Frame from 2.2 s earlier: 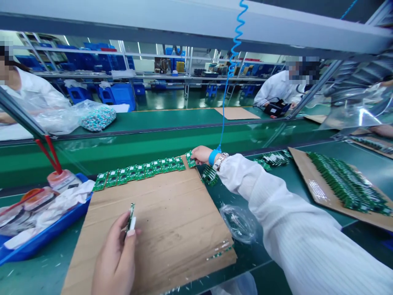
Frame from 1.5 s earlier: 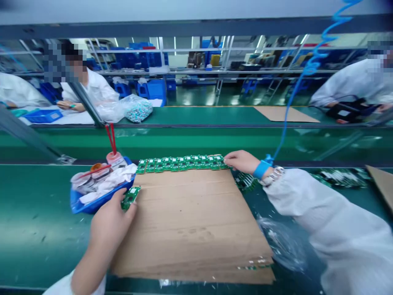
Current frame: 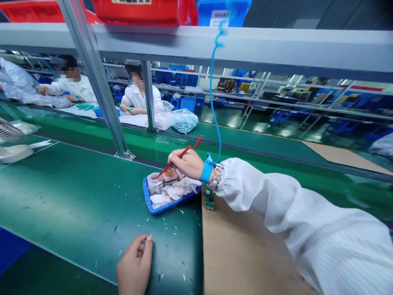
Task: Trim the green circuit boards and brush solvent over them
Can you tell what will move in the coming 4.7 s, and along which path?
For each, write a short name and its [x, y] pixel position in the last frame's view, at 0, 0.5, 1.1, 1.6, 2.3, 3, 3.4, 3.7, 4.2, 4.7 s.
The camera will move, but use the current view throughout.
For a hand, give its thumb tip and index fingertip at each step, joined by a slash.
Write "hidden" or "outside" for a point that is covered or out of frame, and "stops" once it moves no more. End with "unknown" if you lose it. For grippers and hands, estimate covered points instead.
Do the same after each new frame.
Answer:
thin red brush: [174, 162] [159, 156] [180, 149] [163, 155] [173, 156] [299, 181] [276, 180] [273, 180] [277, 184] [286, 191]
left hand: [148, 238]/[149, 242] [150, 238]/[154, 243] [151, 239]/[154, 241] [151, 239]/[154, 241] [150, 238]/[153, 239] [171, 226]/[169, 226] [214, 193]/[213, 191] [214, 195]/[213, 193] stops
right hand: [169, 156]/[170, 166] [155, 150]/[160, 159] [176, 143]/[179, 152] [159, 146]/[164, 156] [171, 148]/[173, 159] [295, 173]/[285, 177] [266, 179]/[265, 186] [262, 179]/[262, 187] [265, 183]/[265, 192] [271, 189]/[272, 198]

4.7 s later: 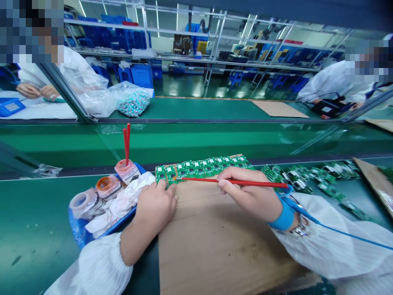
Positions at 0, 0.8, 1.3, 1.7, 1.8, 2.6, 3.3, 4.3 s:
thin red brush: [232, 182] [237, 184] [245, 179] [241, 175] [238, 176] [250, 174] [252, 178] [260, 184]
left hand: [172, 195]/[172, 186] [183, 194]/[180, 185] [179, 185]/[175, 179] [185, 181]/[178, 165] [184, 181]/[178, 164] [189, 179]/[179, 161] [194, 178]/[188, 160] [199, 178]/[192, 161]
right hand: [220, 179]/[221, 189] [226, 180]/[227, 189] [232, 176]/[232, 185] [230, 172]/[230, 180] [228, 173]/[228, 180] [241, 170]/[240, 178] [243, 175]/[243, 185] [251, 182]/[243, 187]

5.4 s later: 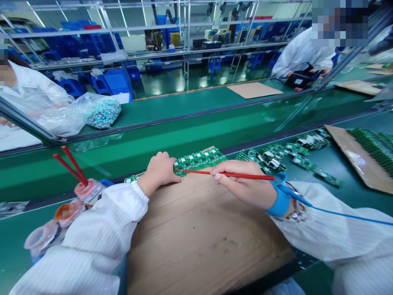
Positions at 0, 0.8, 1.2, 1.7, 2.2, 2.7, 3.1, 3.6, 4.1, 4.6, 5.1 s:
thin red brush: [226, 175] [227, 167] [242, 160] [233, 163] [247, 160] [245, 158] [256, 161] [257, 156] [262, 161] [274, 155] [275, 160]
left hand: [182, 179]/[175, 163] [181, 179]/[175, 162] [182, 179]/[175, 161] [189, 175]/[181, 160] [187, 174]/[181, 159] [197, 172]/[189, 156] [196, 172]/[189, 155] [206, 169]/[194, 152] [206, 168]/[196, 153] [214, 168]/[203, 150] [214, 167]/[204, 151]
right hand: [217, 173]/[214, 179] [217, 164]/[219, 176] [229, 157]/[230, 170] [224, 159]/[225, 171] [237, 157]/[238, 169] [238, 156]/[237, 167] [248, 158]/[247, 168] [250, 152]/[247, 161] [255, 157]/[253, 167] [265, 151]/[261, 159] [267, 157]/[267, 168]

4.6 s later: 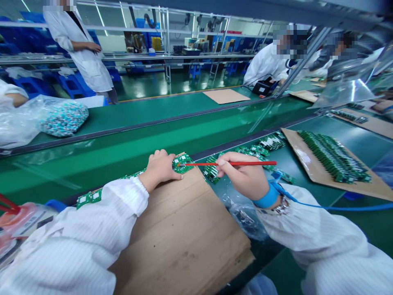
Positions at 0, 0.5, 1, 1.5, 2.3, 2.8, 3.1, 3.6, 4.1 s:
thin red brush: [228, 164] [230, 169] [241, 161] [236, 167] [238, 172] [242, 171] [263, 176] [168, 263] [89, 294]
left hand: [183, 177]/[174, 158] [184, 175]/[176, 159] [187, 175]/[178, 156] [191, 171]/[183, 155] [190, 171]/[182, 154] [189, 170]/[182, 155] [173, 185]/[168, 160] [81, 266]/[82, 252] [87, 255]/[89, 230]
right hand: [220, 160]/[218, 168] [223, 166]/[223, 177] [233, 158]/[230, 165] [227, 166]/[222, 169] [231, 171]/[224, 176] [235, 170]/[230, 175] [249, 175]/[246, 180] [157, 255]/[154, 264] [92, 283]/outside

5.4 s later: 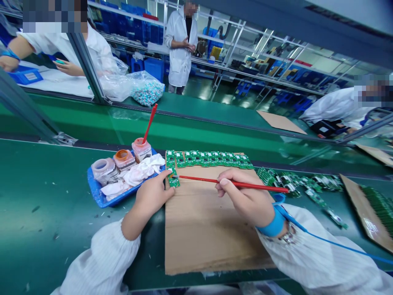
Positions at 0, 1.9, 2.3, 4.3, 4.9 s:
thin red brush: [230, 183] [116, 157] stops
stack of green circuit boards: [265, 176] [265, 176] [265, 176] [234, 195] [243, 206]
right hand: [221, 178]/[220, 189] [140, 183]/[133, 165] [280, 220]/[259, 202] [238, 210]/[233, 178] [270, 209]/[246, 197]

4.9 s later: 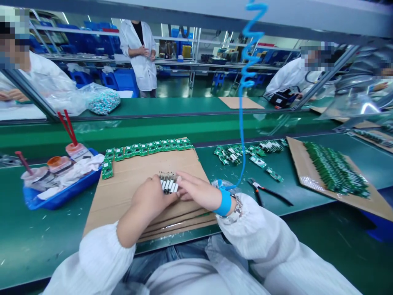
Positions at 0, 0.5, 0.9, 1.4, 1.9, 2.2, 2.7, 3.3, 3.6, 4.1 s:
stack of green circuit boards: [168, 184] [170, 185] [171, 184] [171, 184] [164, 187] [161, 185] [165, 181] [207, 205] [211, 207] [217, 209]
black and orange cutting pliers: [264, 192] [264, 192] [264, 192] [264, 192] [258, 193] [270, 193] [258, 234] [256, 213] [249, 209] [251, 210]
left hand: [176, 192]/[161, 185] [166, 195]/[160, 179] [171, 192]/[162, 180] [171, 191]/[161, 176] [161, 191]/[159, 171] [161, 189]/[157, 171] [171, 177]/[169, 170] [217, 213]/[203, 185] [220, 214]/[207, 187] [224, 216]/[219, 194]
right hand: [173, 179]/[170, 175] [173, 168]/[168, 164] [169, 168]/[161, 170] [250, 173]/[241, 167] [257, 209]/[261, 185] [266, 199]/[262, 195] [264, 254]/[240, 218] [252, 226]/[251, 192] [252, 221]/[247, 191] [253, 217]/[247, 194]

